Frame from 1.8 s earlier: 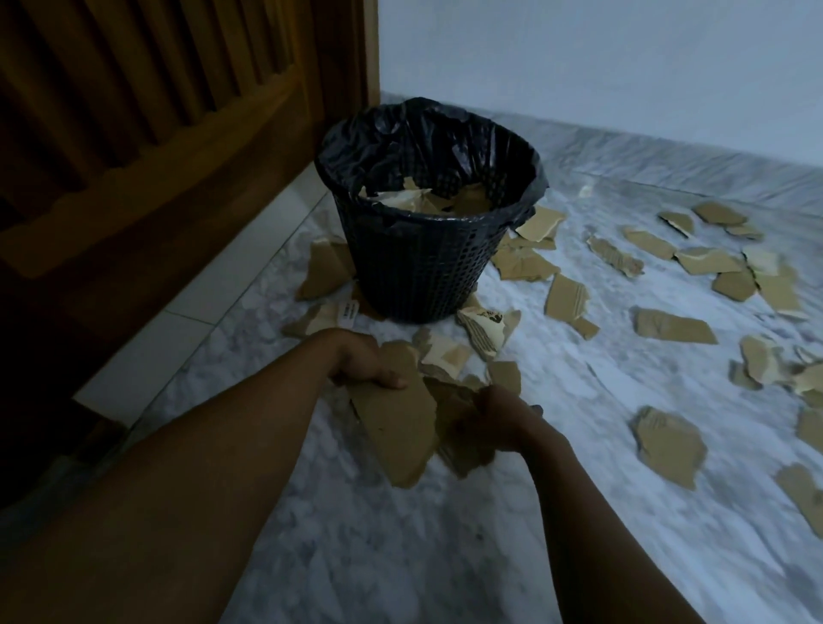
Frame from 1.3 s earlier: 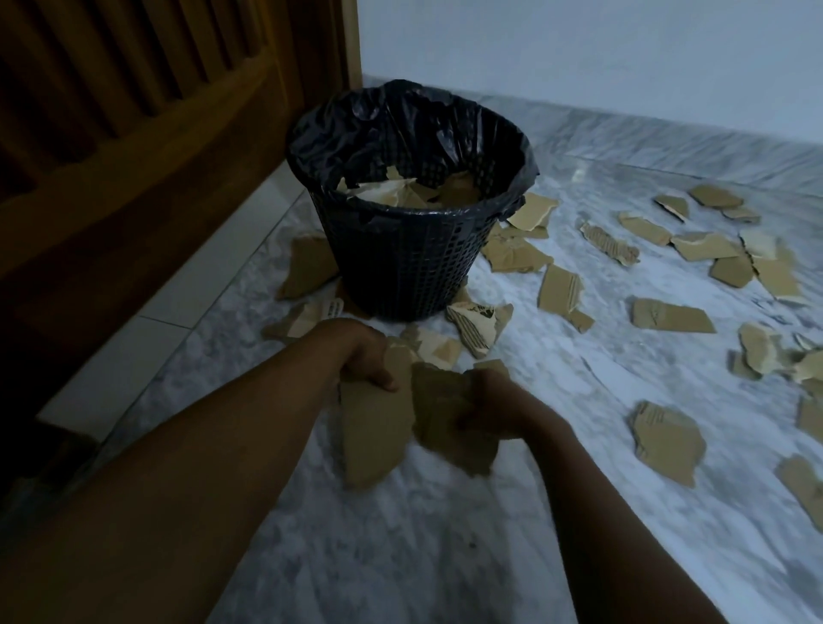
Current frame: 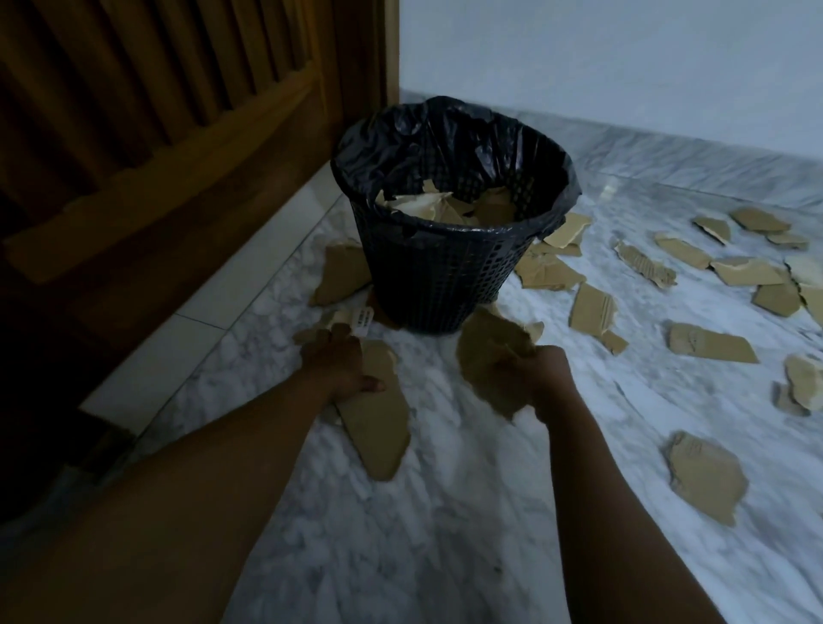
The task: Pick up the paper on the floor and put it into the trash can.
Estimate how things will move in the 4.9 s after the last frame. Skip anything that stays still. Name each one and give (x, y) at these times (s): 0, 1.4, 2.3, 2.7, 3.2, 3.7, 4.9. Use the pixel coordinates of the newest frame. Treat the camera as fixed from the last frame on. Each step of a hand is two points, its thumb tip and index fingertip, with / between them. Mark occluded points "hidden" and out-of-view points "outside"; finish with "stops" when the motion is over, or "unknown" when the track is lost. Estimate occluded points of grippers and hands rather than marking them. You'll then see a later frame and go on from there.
black trash can with liner: (450, 216) (450, 216) (447, 225) (547, 59) outside (689, 127) (661, 140)
long cardboard scrap bunch: (375, 414) (546, 365) (408, 203) hidden hidden hidden hidden
dark cardboard scrap bunch: (494, 360) (601, 338) hidden hidden hidden hidden hidden
left hand: (386, 382)/(351, 329) (537, 340)/(536, 317) (378, 204)/(365, 201) (469, 64)/(455, 80) (666, 67)/(670, 53) (621, 145)/(625, 147) (504, 320)/(499, 299)
right hand: (499, 361)/(507, 369) (594, 331)/(609, 335) (513, 222)/(512, 243) (671, 49)/(640, 50) (793, 97)/(811, 60) (719, 171)/(718, 159) (566, 323)/(578, 314)

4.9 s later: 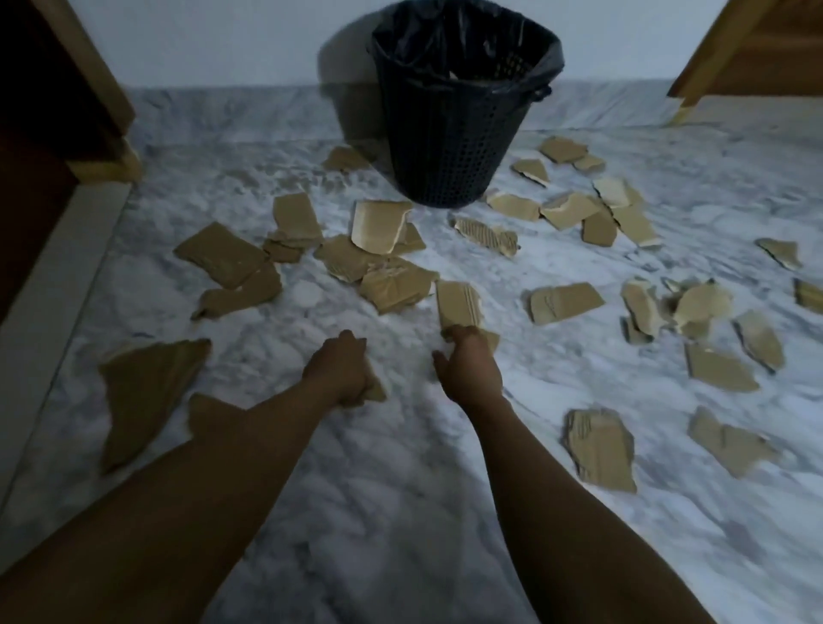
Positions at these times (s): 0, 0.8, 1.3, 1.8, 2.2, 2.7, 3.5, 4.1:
small cardboard scrap bunch: (368, 385) (451, 407) (479, 331) (482, 301) (490, 320) (493, 321) (408, 336) (184, 362)
brown cardboard scrap bunch: (601, 448) (652, 439) (649, 413) (557, 342) (540, 354) (570, 306) (456, 319) (207, 451)
left hand: (370, 373)/(357, 345) (470, 419)/(443, 401) (490, 339)/(475, 322) (478, 324)/(450, 260) (497, 345)/(473, 320) (485, 351)/(467, 315) (411, 361)/(395, 355) (195, 375)/(166, 367)
right hand: (435, 350)/(444, 330) (656, 419)/(655, 420) (635, 380)/(656, 378) (563, 326)/(564, 319) (541, 342)/(572, 325) (555, 299)/(571, 313) (454, 328)/(465, 326) (215, 423)/(227, 421)

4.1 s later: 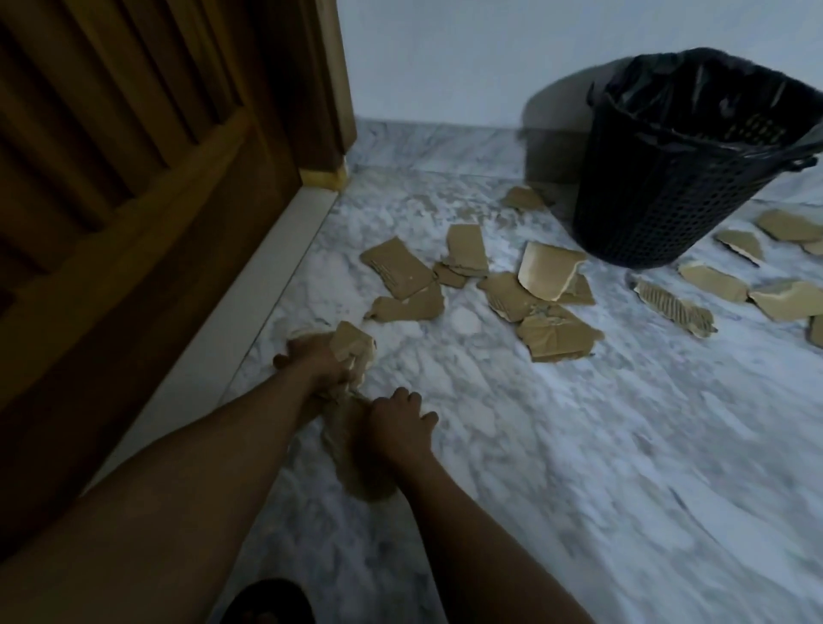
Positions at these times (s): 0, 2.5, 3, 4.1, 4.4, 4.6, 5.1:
small cardboard scrap bunch: (347, 354) outside hidden hidden hidden hidden hidden
brown cardboard scrap bunch: (356, 444) outside hidden hidden hidden hidden hidden
flat cardboard scrap stack: (397, 268) (397, 268) (397, 268) (441, 272) (424, 292) (435, 266) (499, 248)
torn cardboard scrap stack: (558, 335) (558, 335) (558, 335) (568, 343) (592, 336) (610, 267) (555, 269)
left hand: (357, 370)/(332, 354) outside (728, 65)/(675, 57) (467, 287)/(418, 251) (451, 295)/(420, 281) (437, 265)/(421, 267) (496, 241)/(466, 239)
right hand: (370, 421)/(376, 422) outside (782, 41)/(765, 51) (538, 347)/(589, 347) (587, 324)/(607, 341) (592, 265)/(591, 285) (552, 268)/(565, 281)

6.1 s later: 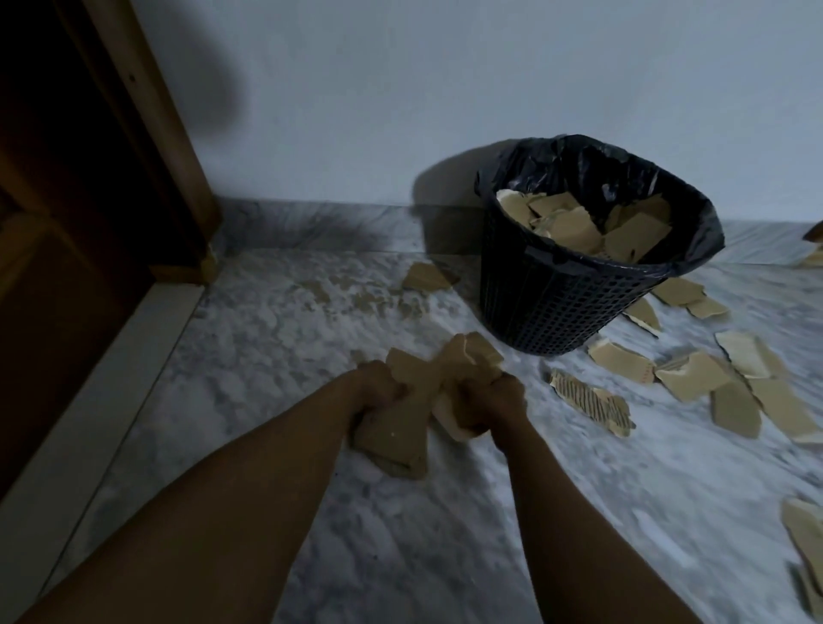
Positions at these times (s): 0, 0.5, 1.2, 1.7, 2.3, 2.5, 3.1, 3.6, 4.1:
flat cardboard scrap stack: (399, 414) (391, 432) (418, 444) (406, 285) (438, 300) (436, 312) (447, 382) (464, 392) (384, 246)
torn cardboard scrap stack: (463, 382) (458, 376) (461, 360) (449, 344) (445, 352) (443, 368) (562, 418) (540, 466) (441, 350)
left hand: (414, 383)/(389, 384) (409, 418)/(375, 394) (447, 418)/(402, 374) (402, 269)/(397, 279) (442, 280)/(406, 268) (436, 276)/(411, 278) (446, 356)/(432, 356) (453, 376)/(440, 368) (362, 234)/(326, 236)
right hand: (458, 371)/(470, 391) (459, 390)/(473, 390) (463, 357)/(493, 365) (443, 342)/(477, 346) (449, 352)/(494, 339) (442, 359)/(494, 343) (571, 387)/(596, 398) (541, 452)/(573, 439) (450, 336)/(468, 344)

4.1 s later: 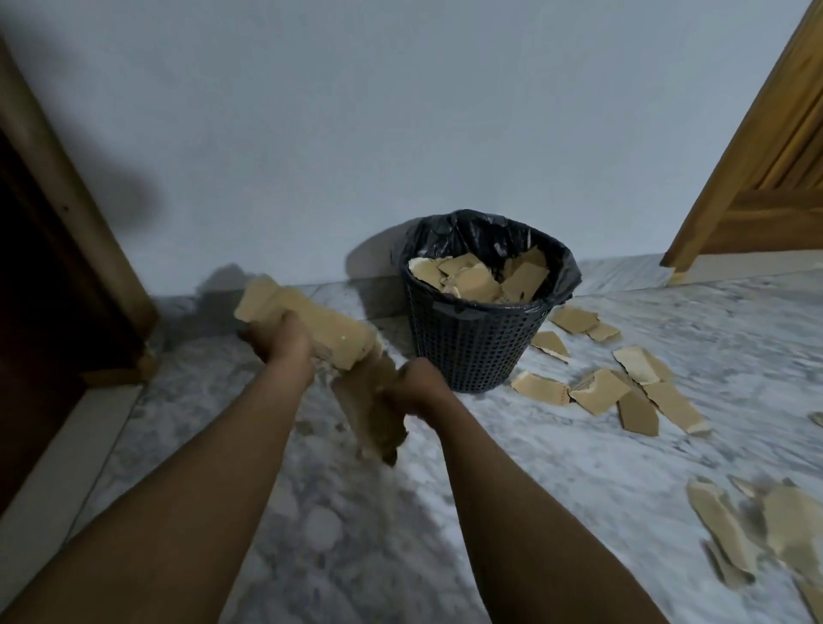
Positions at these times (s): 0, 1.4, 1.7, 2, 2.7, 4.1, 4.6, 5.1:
black trash can with liner: (482, 301) (475, 302) (518, 260) (672, 222) (785, 286) (757, 282) stops
flat cardboard scrap stack: (309, 322) (458, 276) (458, 276) (458, 276) hidden hidden hidden hidden
torn cardboard scrap stack: (370, 404) (531, 277) (531, 277) (531, 277) hidden hidden hidden hidden
pale cardboard scrap bunch: (721, 526) (721, 526) (721, 526) (721, 526) (721, 526) (713, 533) (723, 541) (803, 534)
corrugated cardboard scrap bunch: hidden hidden hidden hidden hidden (791, 605) outside outside
left hand: (288, 314)/(257, 320) (421, 279)/(408, 286) (469, 251)/(462, 252) (601, 231)/(607, 224) (751, 275)/(748, 278) (716, 519)/(717, 504) (734, 531)/(720, 519) (792, 527)/(784, 514)
right hand: (378, 391)/(395, 395) (555, 293)/(553, 309) (605, 286)/(592, 290) (749, 267)/(754, 263) outside (778, 591)/(819, 589) outside outside

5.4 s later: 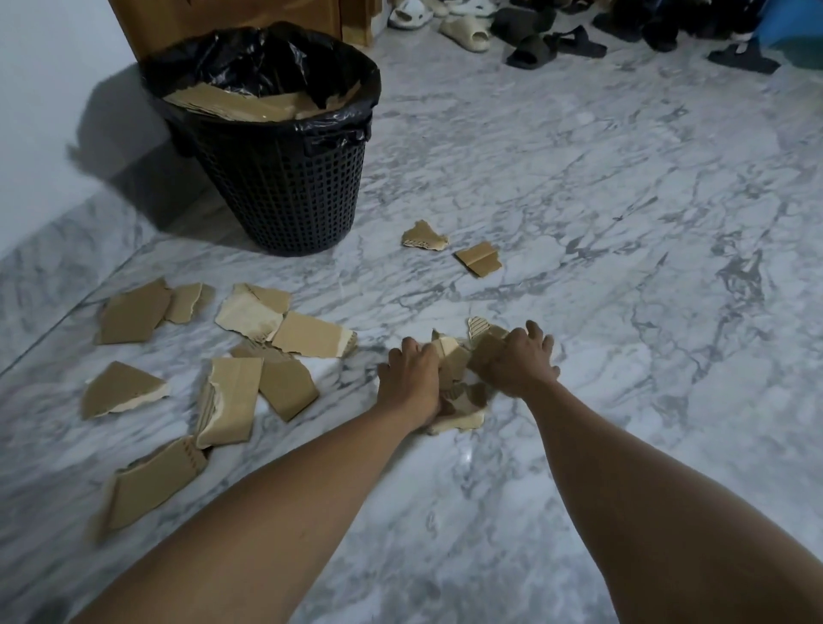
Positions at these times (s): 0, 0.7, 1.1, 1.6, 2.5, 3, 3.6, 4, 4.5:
pale cardboard scrap bunch: (454, 390) (412, 401) (252, 395) (162, 493) (233, 426) (282, 423) (199, 405) (160, 399) (152, 336)
corrugated cardboard scrap bunch: (492, 356) (487, 387) (432, 400) (277, 408) (301, 364) (311, 361) (246, 324) (226, 317) (249, 328)
left hand: (441, 401)/(430, 362) (414, 396)/(390, 365) (267, 395)/(234, 357) (147, 485)/(153, 433) (221, 415)/(212, 384) (250, 395)/(251, 390) (167, 391)/(166, 363) (146, 400)/(118, 363) (141, 351)/(111, 318)
right hand: (482, 360)/(512, 340) (488, 385)/(490, 387) (425, 392)/(431, 412) (258, 400)/(290, 382) (291, 372)/(312, 352) (297, 370)/(324, 341) (218, 321)/(267, 291) (206, 324)/(249, 288) (220, 323)/(249, 302)

